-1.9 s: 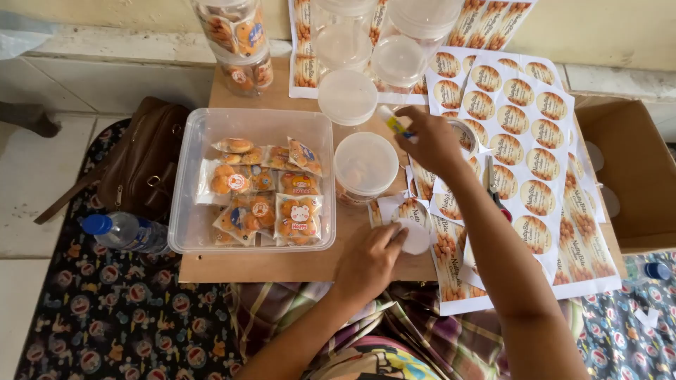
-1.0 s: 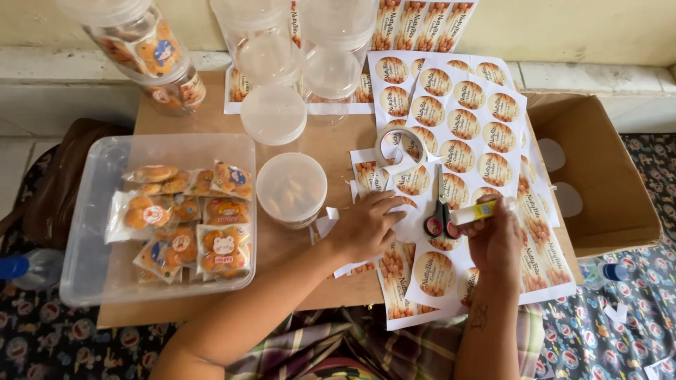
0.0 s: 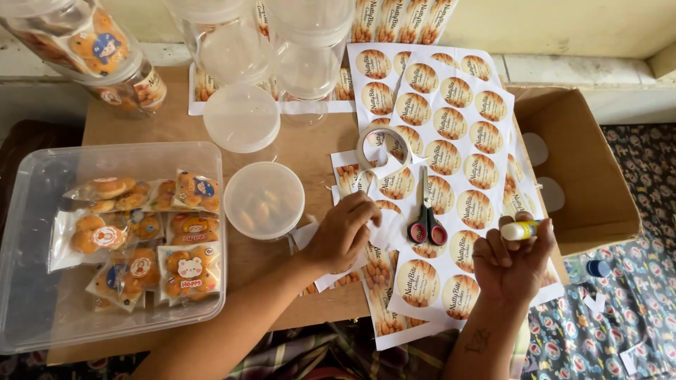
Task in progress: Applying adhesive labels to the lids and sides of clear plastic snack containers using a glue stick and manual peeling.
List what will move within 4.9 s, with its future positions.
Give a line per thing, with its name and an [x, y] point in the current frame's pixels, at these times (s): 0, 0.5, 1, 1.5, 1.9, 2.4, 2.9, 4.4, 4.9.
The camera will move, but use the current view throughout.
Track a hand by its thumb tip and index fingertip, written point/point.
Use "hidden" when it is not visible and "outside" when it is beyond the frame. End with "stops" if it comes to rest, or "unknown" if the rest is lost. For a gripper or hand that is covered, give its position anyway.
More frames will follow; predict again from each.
glue stick: [522, 230] [437, 223] [439, 223] [421, 217] [409, 219] [421, 223] [407, 236] [410, 222] [401, 235]
left hand: [363, 222]/[373, 227] [379, 232]/[374, 211] [383, 234]/[379, 223] [374, 229]/[375, 232] [369, 228]/[375, 237] [367, 226]/[371, 233] [384, 228]/[369, 233] [375, 233]/[371, 229] [370, 227]/[370, 230]
right hand: [546, 221]/[521, 221] [447, 216]/[431, 212] [444, 217]/[434, 213] [414, 221]/[420, 215] [404, 220]/[414, 212] [408, 222]/[416, 220] [387, 238]/[397, 237] [400, 222]/[411, 217] [388, 231]/[395, 230]

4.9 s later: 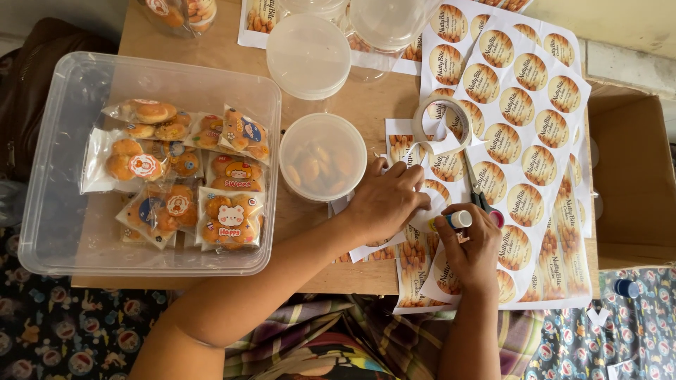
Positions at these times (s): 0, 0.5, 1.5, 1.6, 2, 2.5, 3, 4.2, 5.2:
glue stick: [451, 221] [450, 221] [450, 224] [445, 225] [498, 229] [521, 222] [511, 210] [519, 234] [391, 148]
round cut-out NuttyBite label: [428, 214] [428, 213] [428, 218] [427, 217] [435, 204] [439, 207] [427, 210] [438, 206] [314, 158]
left hand: [417, 206]/[415, 208] [419, 206]/[412, 208] [423, 208]/[413, 211] [421, 211]/[413, 216] [413, 197]/[429, 201] [432, 205]/[434, 201] [430, 230]/[418, 210] [364, 239]/[397, 237] [310, 199]/[308, 171]
right hand: [438, 214]/[444, 215] [436, 217]/[444, 213] [433, 220]/[440, 220] [427, 222]/[434, 221] [518, 232]/[516, 223] [531, 236]/[533, 221] [513, 222]/[511, 195] [465, 216]/[473, 207] [339, 158]/[354, 148]

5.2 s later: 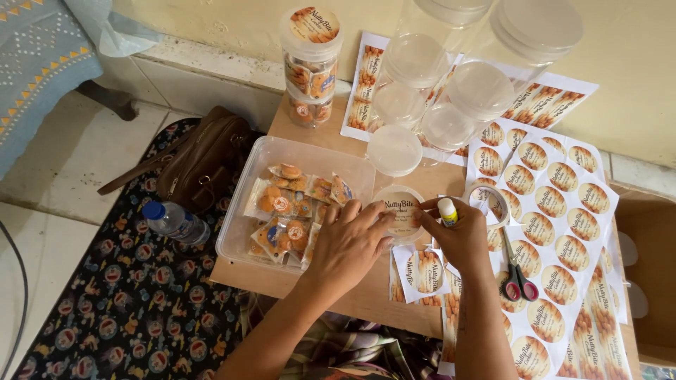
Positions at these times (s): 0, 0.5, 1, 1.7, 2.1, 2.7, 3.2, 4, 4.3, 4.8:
glue stick: [448, 211] [438, 195] [431, 193] [472, 290] [457, 312] [443, 315] [455, 194] [442, 186] stops
round cut-out NuttyBite label: [398, 209] [402, 212] [401, 212] [403, 214] [403, 214] [403, 214] [403, 214] [403, 214] [402, 207] [421, 211]
clear lidded jar of cookies: [397, 214] [397, 214] [397, 214] [397, 214] [397, 214] [397, 214] [397, 214] [397, 214] [398, 216] [417, 221]
roll of clear tape: [487, 207] [487, 207] [487, 207] [487, 207] [487, 207] [487, 207] [487, 207] [485, 204] [482, 205] [502, 217]
left hand: [388, 238]/[389, 219] [391, 240]/[391, 220] [389, 239]/[393, 219] [424, 288]/[444, 247] [437, 338]/[469, 266] outside/[479, 313] [405, 323]/[412, 276] [398, 286]/[376, 239] [401, 264]/[373, 221] [421, 250]/[386, 208]
right hand: [410, 213]/[420, 208] [401, 220]/[428, 181] [402, 198]/[416, 191] [482, 295]/[476, 262] [461, 321]/[457, 292] [436, 325]/[434, 292] [445, 203]/[453, 193] [490, 197]/[483, 186] [487, 230]/[486, 223] [508, 233]/[511, 209]

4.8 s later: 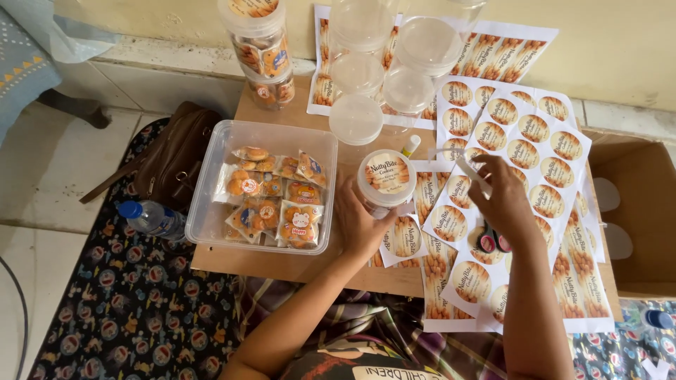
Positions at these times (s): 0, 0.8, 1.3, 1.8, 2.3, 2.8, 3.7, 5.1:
round cut-out NuttyBite label: [387, 173] [430, 221] [433, 223] [442, 224] stops
clear lidded jar of cookies: [384, 184] [426, 231] [428, 233] [440, 233] stops
roll of clear tape: [472, 172] [538, 234] [528, 280] [492, 331] [504, 323] [478, 307] [497, 330] [509, 327]
left hand: [393, 212]/[354, 176] [429, 264]/[405, 207] [429, 265]/[391, 199] [462, 308]/[449, 306] [436, 290]/[435, 306] [463, 327]/[446, 310] [457, 354]/[450, 338] [463, 333]/[452, 323]
right hand: [476, 185]/[475, 161] [588, 245]/[575, 227] [578, 280]/[553, 283] [495, 311]/[472, 308] [512, 300]/[482, 308] [493, 296]/[489, 284] [510, 307]/[501, 296] [493, 274]/[474, 269]

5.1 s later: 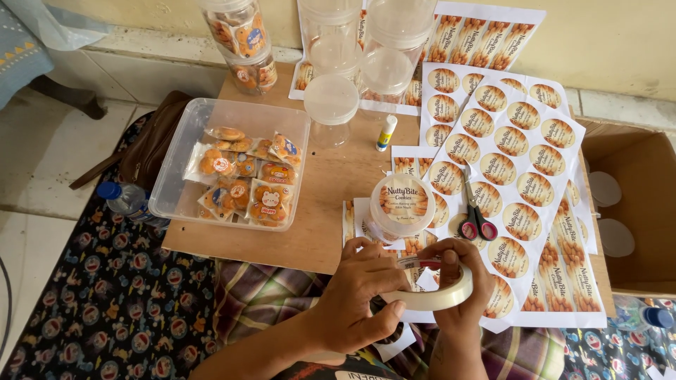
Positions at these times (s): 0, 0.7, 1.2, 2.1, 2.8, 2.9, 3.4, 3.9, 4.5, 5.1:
roll of clear tape: [426, 283] [417, 265] [390, 254] [381, 258] [380, 258] [380, 257] [382, 257] [383, 259] [426, 301] [429, 303]
left hand: [402, 304]/[401, 299] [398, 300]/[417, 303] [412, 290]/[421, 259] [403, 285]/[413, 259] [402, 286]/[411, 259] [402, 286]/[410, 259] [404, 287]/[415, 258] [401, 288]/[415, 261] [408, 342]/[432, 344] [410, 321]/[421, 294]
right hand: [452, 253]/[436, 250] [436, 269]/[450, 237] [419, 305]/[440, 285] [413, 302]/[428, 291] [416, 292]/[421, 295] [415, 293]/[415, 299] [414, 296]/[415, 300] [410, 303]/[429, 291] [440, 336]/[483, 289] [457, 289]/[450, 277]

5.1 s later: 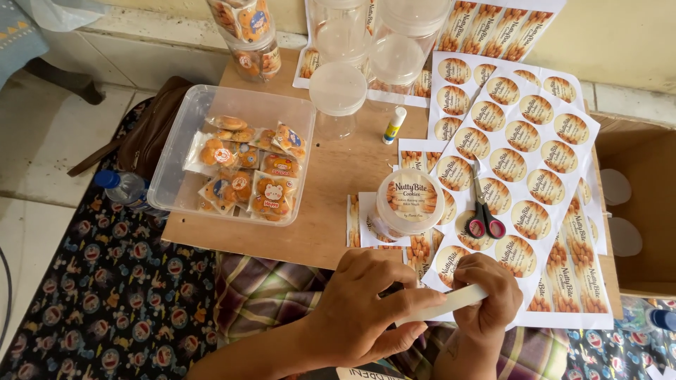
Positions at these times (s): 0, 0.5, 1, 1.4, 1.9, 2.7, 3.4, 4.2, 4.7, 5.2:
roll of clear tape: [441, 304] [430, 304] [431, 299] [430, 301] [414, 304] [421, 299] [411, 300] [417, 298] [426, 290] [420, 295]
left hand: [423, 324]/[435, 296] [417, 318]/[418, 297] [413, 328]/[434, 297] [413, 315]/[424, 303] [397, 296]/[399, 298] [418, 299]/[421, 289] [393, 287]/[396, 290] [408, 296]/[398, 298] [413, 288]/[413, 277] [402, 289]/[403, 292]
right hand: [471, 290]/[462, 276] [455, 294]/[445, 277] [454, 294]/[445, 275] [454, 296]/[444, 277] [437, 295]/[428, 275] [447, 290]/[438, 273] [432, 285]/[425, 272] [444, 283]/[436, 275] [455, 276]/[446, 265] [445, 282]/[440, 271]

